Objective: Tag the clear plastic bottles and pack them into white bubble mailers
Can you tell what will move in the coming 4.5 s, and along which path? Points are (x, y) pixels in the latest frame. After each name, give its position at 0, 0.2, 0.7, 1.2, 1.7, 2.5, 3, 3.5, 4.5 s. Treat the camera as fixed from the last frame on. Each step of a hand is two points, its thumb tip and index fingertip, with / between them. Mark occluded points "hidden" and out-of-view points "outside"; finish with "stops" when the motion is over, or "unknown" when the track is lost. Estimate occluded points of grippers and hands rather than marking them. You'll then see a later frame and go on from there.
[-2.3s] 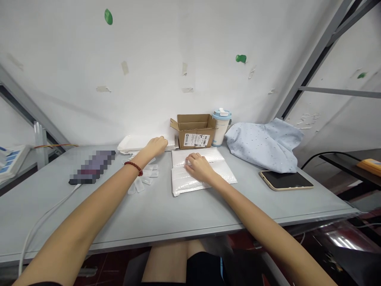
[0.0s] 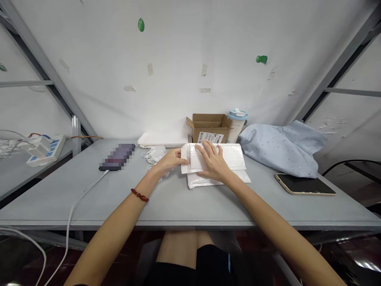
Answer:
small clear plastic bottle: hidden hidden hidden hidden (164, 164) (174, 148) (182, 153) hidden hidden
small clear plastic bottle: hidden hidden hidden hidden hidden hidden hidden (164, 147) (173, 147)
left hand: (190, 164)/(192, 156) (192, 162)/(192, 158) (187, 155)/(185, 156) (164, 160)/(163, 159) (165, 170)/(168, 167) (173, 147)/(174, 146) (184, 155)/(183, 157) (167, 144)/(168, 145) (170, 146)/(171, 145)
right hand: (198, 170)/(196, 147) (197, 171)/(196, 147) (198, 166)/(195, 149) (204, 160)/(201, 148) (204, 161)/(200, 149) (203, 160)/(200, 149) (202, 160)/(199, 148) (205, 157)/(203, 145) (205, 157)/(203, 146)

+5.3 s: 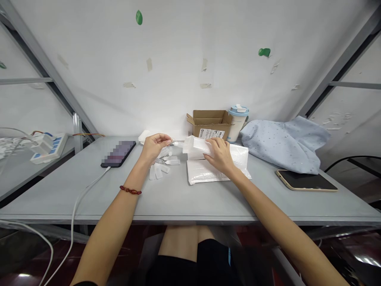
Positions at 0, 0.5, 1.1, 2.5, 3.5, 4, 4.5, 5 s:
white bubble mailer: (217, 152) (214, 152) (214, 154) (216, 154) (214, 155) (212, 158) stops
small clear plastic bottle: (177, 143) (184, 146) (187, 148) hidden hidden hidden hidden hidden
small clear plastic bottle: hidden hidden hidden (168, 152) (186, 148) hidden hidden hidden
left hand: (173, 141)/(170, 139) (185, 147)/(180, 146) (189, 150)/(184, 149) (166, 155)/(168, 150) (190, 149)/(186, 146) (192, 156)/(187, 159) unknown
right hand: (207, 153)/(205, 142) (203, 154)/(201, 144) (202, 156)/(200, 147) (204, 157)/(202, 146) (199, 157)/(198, 148) (194, 162)/(193, 150) (197, 162)/(188, 149) (200, 158)/(193, 152)

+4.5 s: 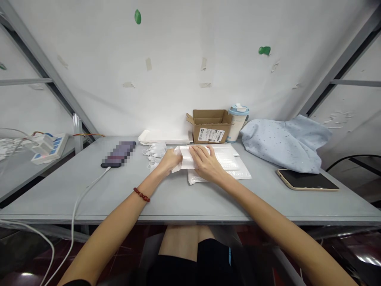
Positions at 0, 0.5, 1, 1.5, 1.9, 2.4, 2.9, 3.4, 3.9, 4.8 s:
white bubble mailer: (208, 158) (211, 157) (217, 158) (215, 147) (212, 148) (211, 148) (211, 149) (214, 147) stops
white bubble mailer: hidden hidden hidden (163, 135) (163, 135) (163, 135) (163, 135) (163, 135) (163, 135) (181, 141)
right hand: (197, 162)/(188, 149) (200, 157)/(193, 152) (200, 158)/(194, 157) (200, 150)/(199, 140) (204, 155)/(204, 149) (208, 154)/(204, 149) (213, 153)/(204, 148) (211, 155)/(205, 148) (209, 156)/(205, 150) (199, 154)/(200, 141)

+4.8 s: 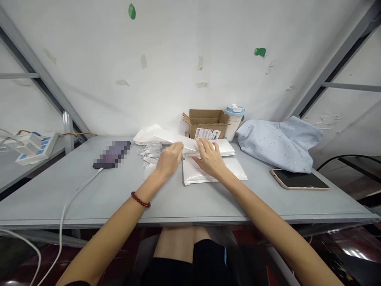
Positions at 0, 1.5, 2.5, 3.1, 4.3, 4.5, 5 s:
white bubble mailer: (176, 141) (206, 157) (214, 155) stops
small clear plastic bottle: hidden hidden (165, 153) (168, 148) (181, 151) hidden hidden
left hand: (181, 149)/(184, 147) (183, 161)/(184, 155) (163, 156)/(167, 156) (165, 149)/(168, 152) (181, 153)/(178, 155) (173, 154)/(172, 154) (170, 159)/(172, 156)
right hand: (195, 154)/(196, 140) (193, 169)/(188, 144) (202, 156)/(196, 144) (202, 156)/(196, 145) (197, 159)/(191, 148) (199, 157)/(194, 145) (200, 157)/(195, 145)

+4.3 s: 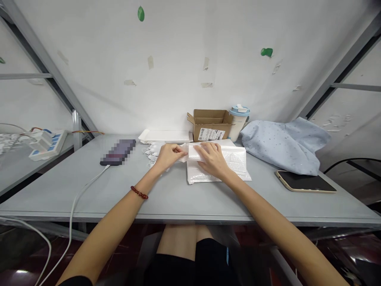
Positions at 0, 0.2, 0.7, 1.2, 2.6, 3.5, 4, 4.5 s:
small clear plastic bottle: hidden hidden (173, 156) (174, 141) (185, 147) hidden hidden hidden
left hand: (186, 153)/(182, 155) (177, 153)/(176, 153) (174, 158)/(176, 155) (174, 138)/(170, 135) (187, 150)/(185, 147) (189, 155)/(183, 146) (189, 158)/(184, 158) (177, 163)/(181, 159)
right hand: (201, 159)/(195, 148) (203, 157)/(198, 145) (204, 157)/(199, 145) (205, 157)/(200, 144) (202, 157)/(198, 145) (197, 159)/(192, 149) (196, 164)/(189, 149) (208, 156)/(203, 142)

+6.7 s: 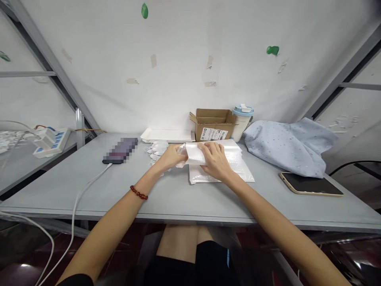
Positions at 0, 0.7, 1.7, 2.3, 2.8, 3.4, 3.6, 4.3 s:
white bubble mailer: (213, 156) (210, 155) (217, 151) (225, 149) (220, 161) stops
left hand: (189, 157)/(188, 154) (191, 152)/(189, 152) (187, 152)/(192, 147) (193, 149)/(191, 154) (198, 164)/(193, 165) (193, 159)/(188, 165) (177, 143)/(178, 148) (170, 139)/(173, 140)
right hand: (204, 160)/(198, 146) (204, 158)/(192, 147) (206, 154)/(195, 149) (208, 146)/(206, 137) (204, 151)/(203, 151) (201, 156)/(202, 160) (201, 156)/(201, 156) (201, 157)/(200, 153)

